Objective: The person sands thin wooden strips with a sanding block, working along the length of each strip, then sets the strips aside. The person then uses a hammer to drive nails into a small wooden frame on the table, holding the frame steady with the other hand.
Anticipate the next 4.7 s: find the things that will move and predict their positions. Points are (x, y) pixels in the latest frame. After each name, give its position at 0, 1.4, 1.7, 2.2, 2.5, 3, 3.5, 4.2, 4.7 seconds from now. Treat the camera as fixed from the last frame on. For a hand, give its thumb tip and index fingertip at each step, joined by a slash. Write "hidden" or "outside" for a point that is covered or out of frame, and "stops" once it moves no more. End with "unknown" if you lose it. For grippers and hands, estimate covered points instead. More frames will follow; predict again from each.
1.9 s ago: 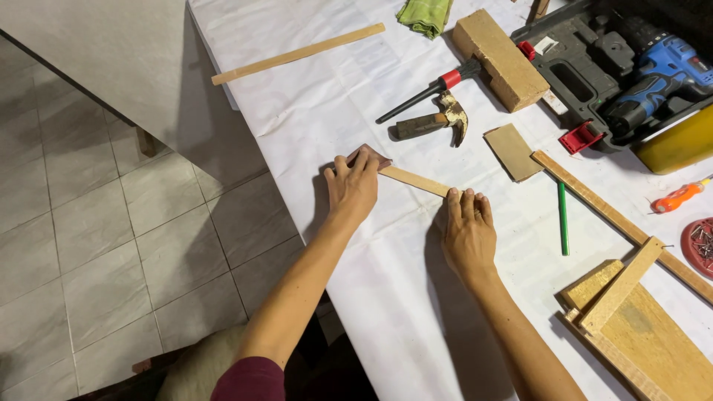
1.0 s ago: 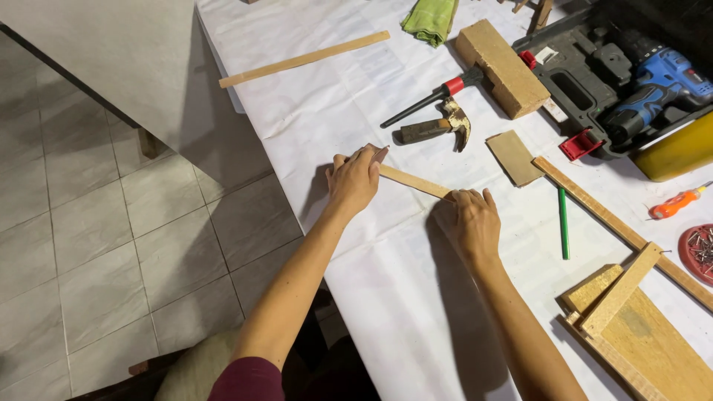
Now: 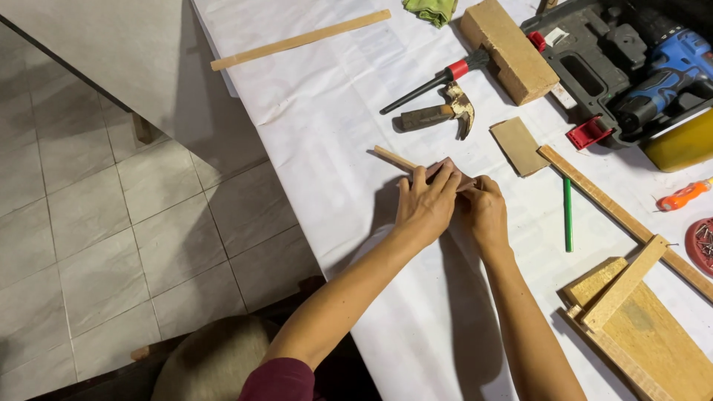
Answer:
short thin wooden strip: (423, 172) (421, 171) (417, 176) (417, 176) (416, 180) (417, 179) (417, 180) (402, 171) (420, 187)
reddish-brown sanding block: (447, 177) (425, 167) (381, 152) (424, 175) (382, 155) (382, 158) (413, 172) (417, 171) (405, 180)
left hand: (450, 198)/(454, 174) (424, 189)/(431, 162) (381, 170)/(386, 148) (423, 195)/(429, 175) (384, 175)/(391, 158) (380, 177)/(387, 158) (412, 192)/(419, 169) (411, 159)/(409, 147) (381, 169)/(390, 164)
right hand: (461, 201)/(456, 188) (455, 195)/(454, 181) (457, 198)/(449, 187) (449, 212)/(454, 186) (452, 220)/(453, 187) (451, 220)/(455, 188) (449, 220)/(455, 190) (387, 219)/(435, 167) (394, 197)/(405, 160)

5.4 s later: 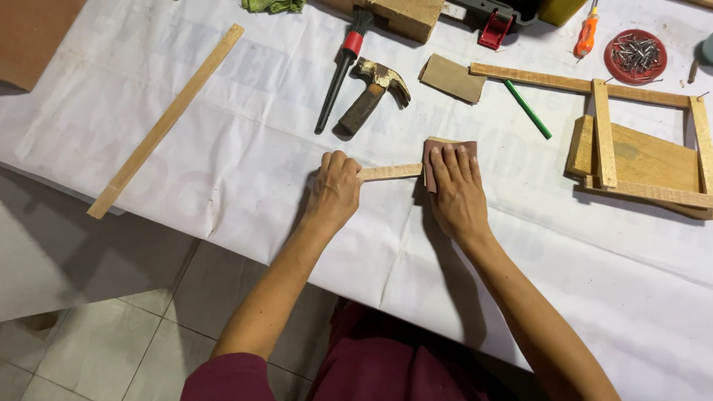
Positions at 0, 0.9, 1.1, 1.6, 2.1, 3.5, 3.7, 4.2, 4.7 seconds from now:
short thin wooden strip: (397, 172) (419, 131) (425, 125) (422, 133) (422, 129) (426, 134) stops
reddish-brown sanding block: (449, 164) (461, 122) (412, 142) (465, 124) (468, 124) (445, 139) (487, 134) (418, 148) (420, 144)
left hand: (361, 179)/(357, 171) (388, 149)/(384, 145) (380, 147)/(388, 138) (384, 144)/(384, 145) (382, 147)/(385, 139) (382, 144)/(384, 148) stops
right hand: (434, 185)/(435, 149) (451, 137)/(445, 110) (409, 166)/(398, 127) (456, 134)/(450, 107) (460, 142)/(453, 110) (437, 156)/(430, 123) (479, 148)/(474, 119) (411, 166)/(405, 132) (414, 162)/(404, 125)

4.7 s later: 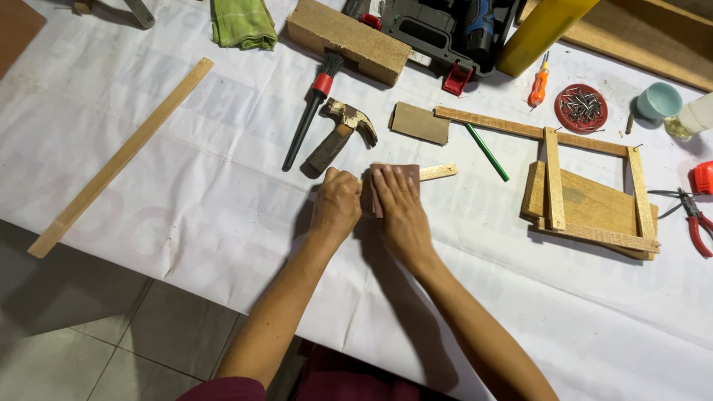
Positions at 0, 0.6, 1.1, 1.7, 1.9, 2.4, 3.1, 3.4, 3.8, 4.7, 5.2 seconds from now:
reddish-brown sanding block: (394, 187) (466, 177) (390, 191) (418, 169) (378, 169) (409, 162) (399, 161) (349, 173) (411, 166) (362, 182) (409, 177)
left hand: (357, 188)/(358, 191) (354, 188)/(355, 194) (376, 186)/(357, 161) (445, 189)/(430, 163) (397, 182)/(386, 166) (425, 176)/(416, 163) (415, 172)/(408, 163) (371, 173)/(362, 170) (428, 183)/(424, 170) (383, 190)/(377, 178) (424, 190)/(414, 181)
right hand: (388, 204)/(379, 169) (457, 192)/(451, 160) (401, 228)/(403, 172) (451, 174)/(448, 144) (459, 170)/(444, 157) (460, 170)/(446, 162) (453, 166)/(441, 161) (452, 170)/(441, 163) (450, 169)/(440, 167) (446, 179)/(438, 176) (454, 187)/(441, 180)

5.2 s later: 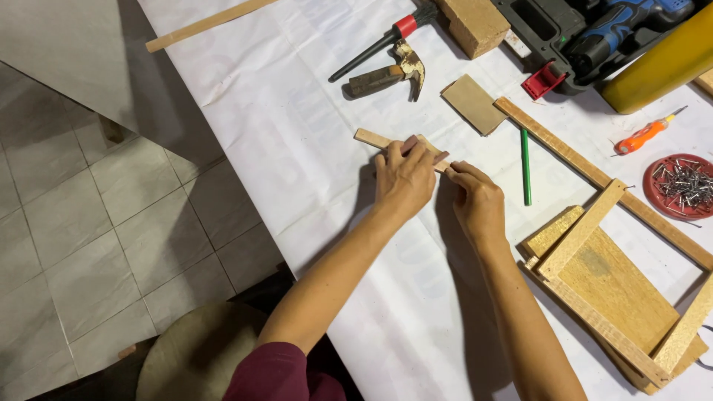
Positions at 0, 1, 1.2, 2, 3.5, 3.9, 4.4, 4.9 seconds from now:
short thin wooden strip: (405, 153) (415, 157) (409, 153) (411, 154) (405, 161) (400, 166) (333, 144) (252, 62)
reddish-brown sanding block: (423, 153) (385, 136) (438, 158) (427, 153) (411, 154) (367, 154) (313, 144) (235, 65)
left hand: (430, 171)/(427, 160) (395, 147)/(397, 141) (444, 178)/(444, 166) (431, 173)/(436, 160) (418, 174)/(428, 157) (367, 173)/(371, 132) (317, 164)/(315, 121) (245, 85)/(235, 47)
right hand: (461, 185)/(449, 169) (462, 183)/(451, 173) (463, 189)/(454, 180) (464, 190)/(454, 171) (460, 182)/(448, 167) (457, 180)/(444, 167) (382, 145)/(357, 133) (294, 62)/(264, 41)

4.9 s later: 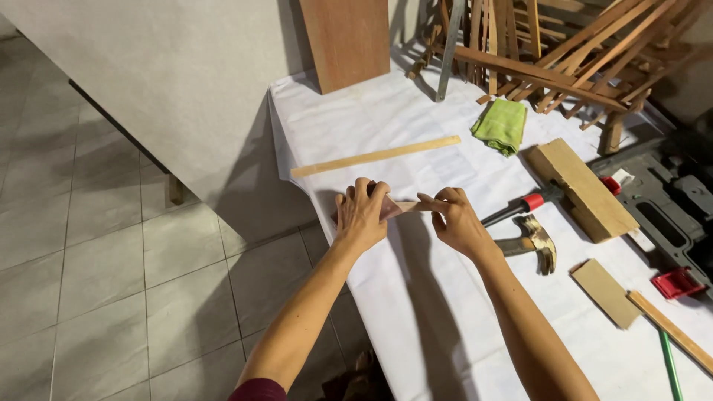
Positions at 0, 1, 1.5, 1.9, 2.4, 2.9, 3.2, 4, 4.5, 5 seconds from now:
short thin wooden strip: (399, 207) (359, 148) (361, 145) (361, 145) (361, 145) (361, 145) (361, 145) hidden hidden hidden
reddish-brown sanding block: (379, 204) (350, 141) (404, 142) (516, 181) (600, 245) (600, 259) stops
small nailed wooden frame: (680, 338) (680, 338) (680, 338) (680, 338) (680, 338) (680, 338) (680, 338) (680, 338) (680, 338) outside
left hand: (380, 221)/(386, 191) (354, 155)/(352, 135) (404, 159)/(411, 131) (517, 197)/(514, 168) (600, 259)/(610, 238) (598, 275)/(615, 258) (593, 279)/(615, 258) outside outside outside
right hand: (438, 216)/(418, 195) (399, 151)/(379, 130) (420, 162)/(422, 127) (517, 203)/(532, 176) (601, 265)/(620, 241) (602, 279)/(626, 257) (598, 288)/(624, 262) outside outside outside

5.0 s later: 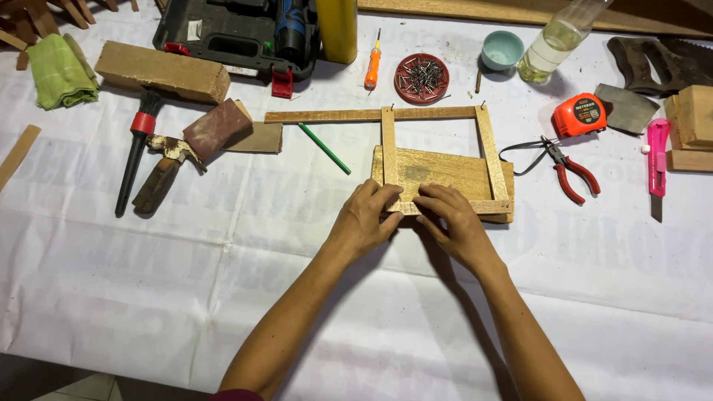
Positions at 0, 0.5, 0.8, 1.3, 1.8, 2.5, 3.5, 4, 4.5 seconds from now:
left hand: (398, 218)/(397, 190) (396, 211)/(396, 191) (393, 200)/(394, 194) (396, 226)/(390, 202) (390, 220)/(389, 207) (387, 217)/(388, 207) (412, 117)/(412, 106) (415, 70)/(426, 62) (411, 75)/(420, 74)
right hand: (419, 221)/(415, 198) (424, 232)/(420, 212) (423, 230)/(420, 209) (432, 222)/(428, 204) (429, 224)/(424, 206) (426, 224)/(421, 203) (433, 120)/(421, 99) (444, 70)/(435, 53) (455, 81)/(441, 73)

